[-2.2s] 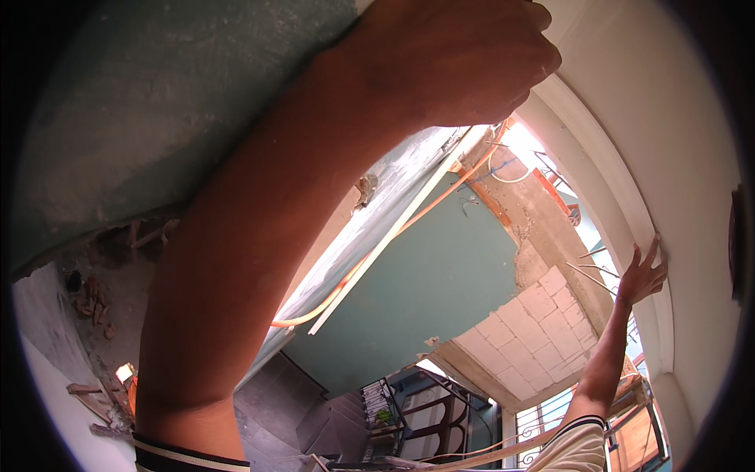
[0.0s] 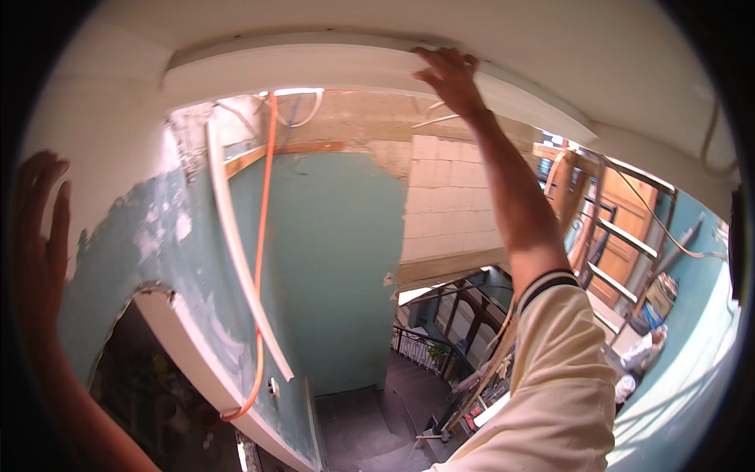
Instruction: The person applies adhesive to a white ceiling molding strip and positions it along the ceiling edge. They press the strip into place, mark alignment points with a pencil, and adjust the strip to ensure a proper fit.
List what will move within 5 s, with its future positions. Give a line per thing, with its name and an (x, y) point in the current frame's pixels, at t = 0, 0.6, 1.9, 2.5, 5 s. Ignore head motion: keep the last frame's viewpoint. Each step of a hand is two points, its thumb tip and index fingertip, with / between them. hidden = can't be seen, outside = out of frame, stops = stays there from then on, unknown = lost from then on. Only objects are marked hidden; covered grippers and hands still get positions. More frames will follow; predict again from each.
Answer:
long white ceiling molding strip: (395, 57) (389, 55) (385, 133) (399, 188) hidden
left hand: (49, 194)/(52, 168) (80, 181)/(75, 168) (212, 78)/(208, 72) (252, 61)/(248, 64) outside
right hand: (417, 76)/(414, 53) (446, 74)/(442, 49) (449, 138)/(437, 110) (454, 183)/(440, 157) unknown

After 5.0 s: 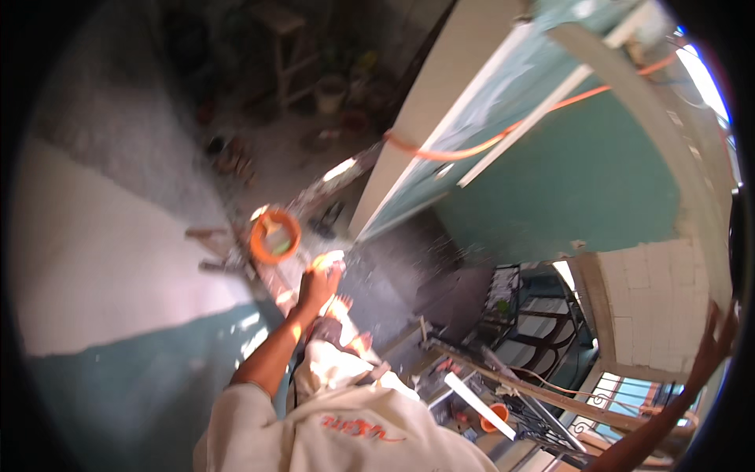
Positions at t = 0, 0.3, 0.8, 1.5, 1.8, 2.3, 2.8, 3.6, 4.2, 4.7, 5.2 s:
left hand: (328, 272)/(326, 266) (652, 242)/(703, 247) unknown

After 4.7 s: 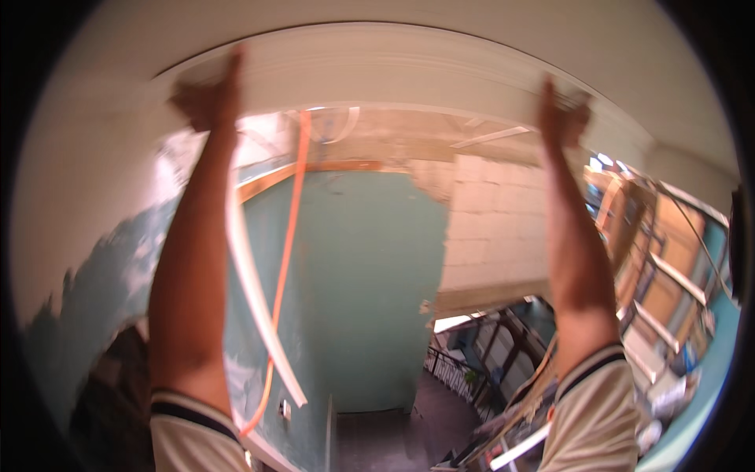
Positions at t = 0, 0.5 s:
long white ceiling molding strip: (413, 42) (393, 37)
left hand: (252, 50)/(179, 85) (273, 48)/(196, 72)
right hand: (545, 76)/(594, 96) (566, 80)/(609, 99)

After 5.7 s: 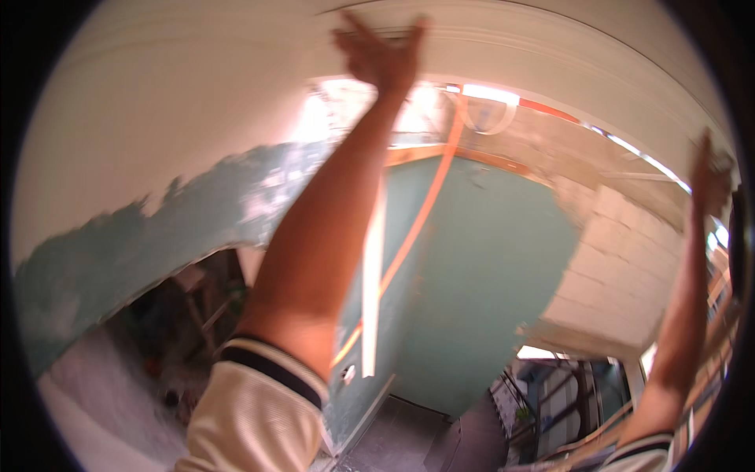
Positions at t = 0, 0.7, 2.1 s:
long white ceiling molding strip: (572, 45) (593, 52) (671, 115)
left hand: (420, 26)/(328, 14) (377, 20)/(309, 18) (585, 67)/(481, 22)
right hand: (695, 124)/(720, 149) (682, 117)/(718, 157) unknown

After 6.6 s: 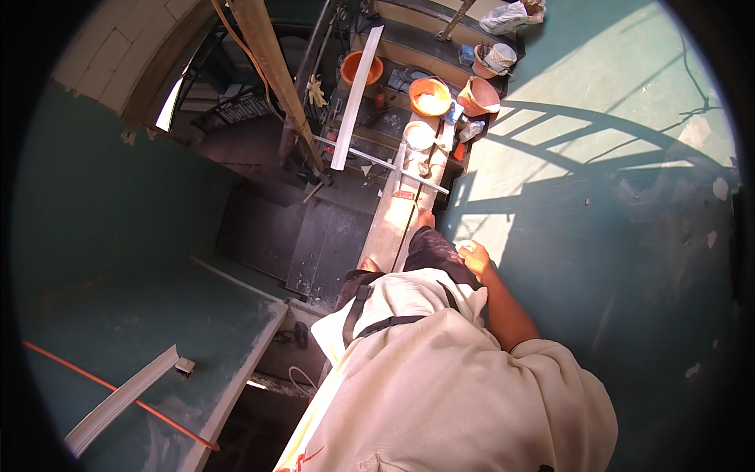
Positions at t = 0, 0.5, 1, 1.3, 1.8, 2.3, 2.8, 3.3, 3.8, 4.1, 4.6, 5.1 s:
right hand: (457, 247)/(458, 245) (440, 238)/(441, 232) unknown

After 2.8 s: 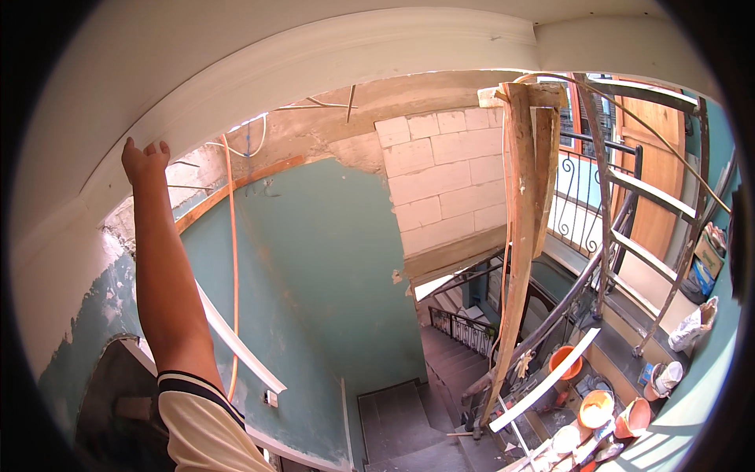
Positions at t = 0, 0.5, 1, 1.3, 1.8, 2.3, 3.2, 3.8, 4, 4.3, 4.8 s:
long white ceiling molding strip: (277, 53) (277, 51) (261, 34) hidden hidden hidden (226, 82) (226, 82) (226, 82) (224, 74) (229, 74)
thin metal saw blade: outside outside outside outside outside hidden hidden (243, 371) (208, 352) (147, 335) (88, 234)
left hand: (131, 141)/(137, 144) (143, 128)/(137, 139) (136, 135)/(128, 148) (241, 264)/(225, 255) (297, 408)/(290, 401) outside (297, 416)/(293, 405) (212, 362)/(201, 350) (152, 245)/(126, 224) (161, 187)/(134, 154) (145, 188)/(147, 155)

